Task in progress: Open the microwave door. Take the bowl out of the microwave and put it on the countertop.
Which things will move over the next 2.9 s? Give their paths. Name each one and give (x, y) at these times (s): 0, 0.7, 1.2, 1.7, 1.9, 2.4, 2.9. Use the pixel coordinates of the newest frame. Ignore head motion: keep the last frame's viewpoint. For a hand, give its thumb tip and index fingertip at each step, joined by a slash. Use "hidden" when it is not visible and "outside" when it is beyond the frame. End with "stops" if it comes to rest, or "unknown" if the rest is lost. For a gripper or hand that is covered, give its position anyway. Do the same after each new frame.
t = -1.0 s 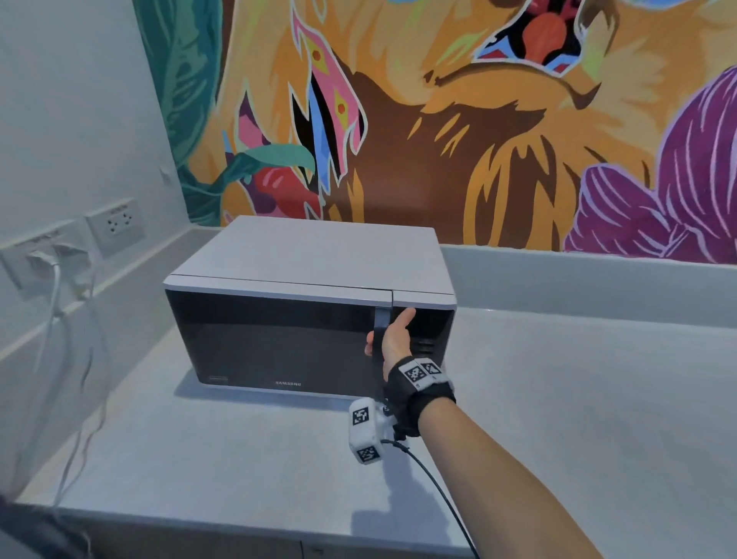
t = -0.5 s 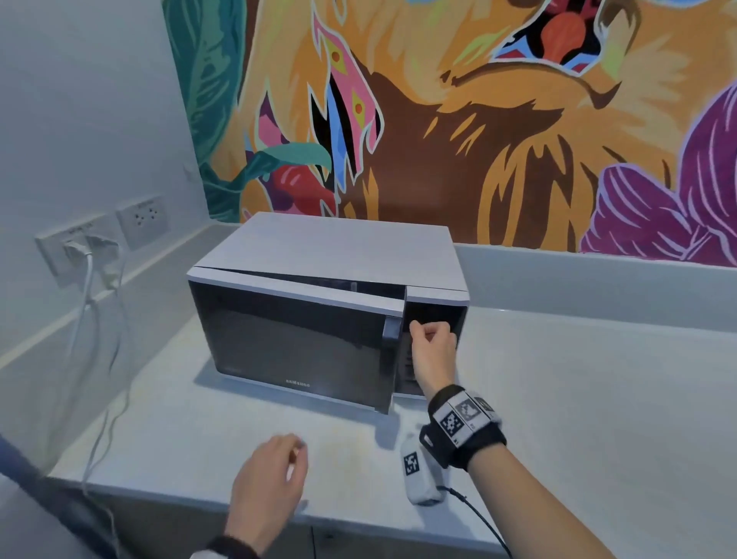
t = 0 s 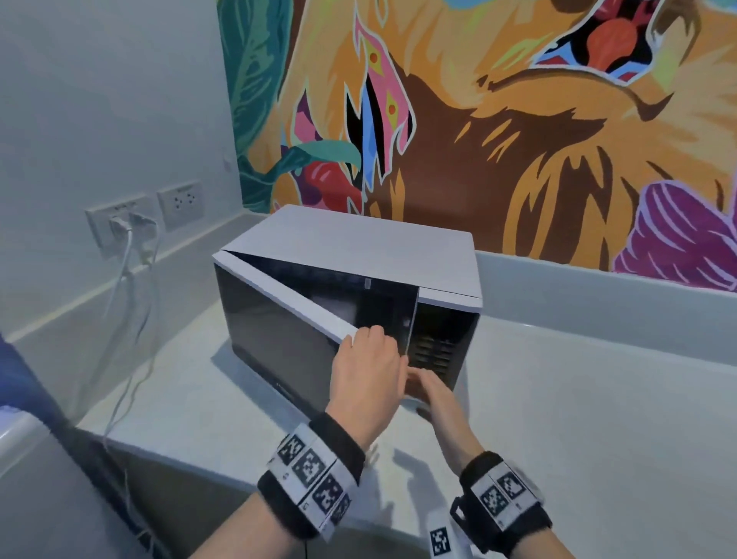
black microwave door: (294, 342) (134, 395) (189, 337) (189, 337) (189, 337) (189, 337) hidden
translucent lidded plastic bowl of food: hidden (333, 309) (333, 311) (332, 314) (329, 326) (496, 469) (592, 477)
left hand: (403, 357)/(385, 361) (225, 401)/(188, 362) (311, 310)/(311, 312) (316, 309)/(324, 309) (314, 321)/(311, 326) (477, 481)/(476, 467) (592, 485)/(565, 467)
right hand: (419, 371)/(394, 371) (362, 331)/(357, 333) unknown

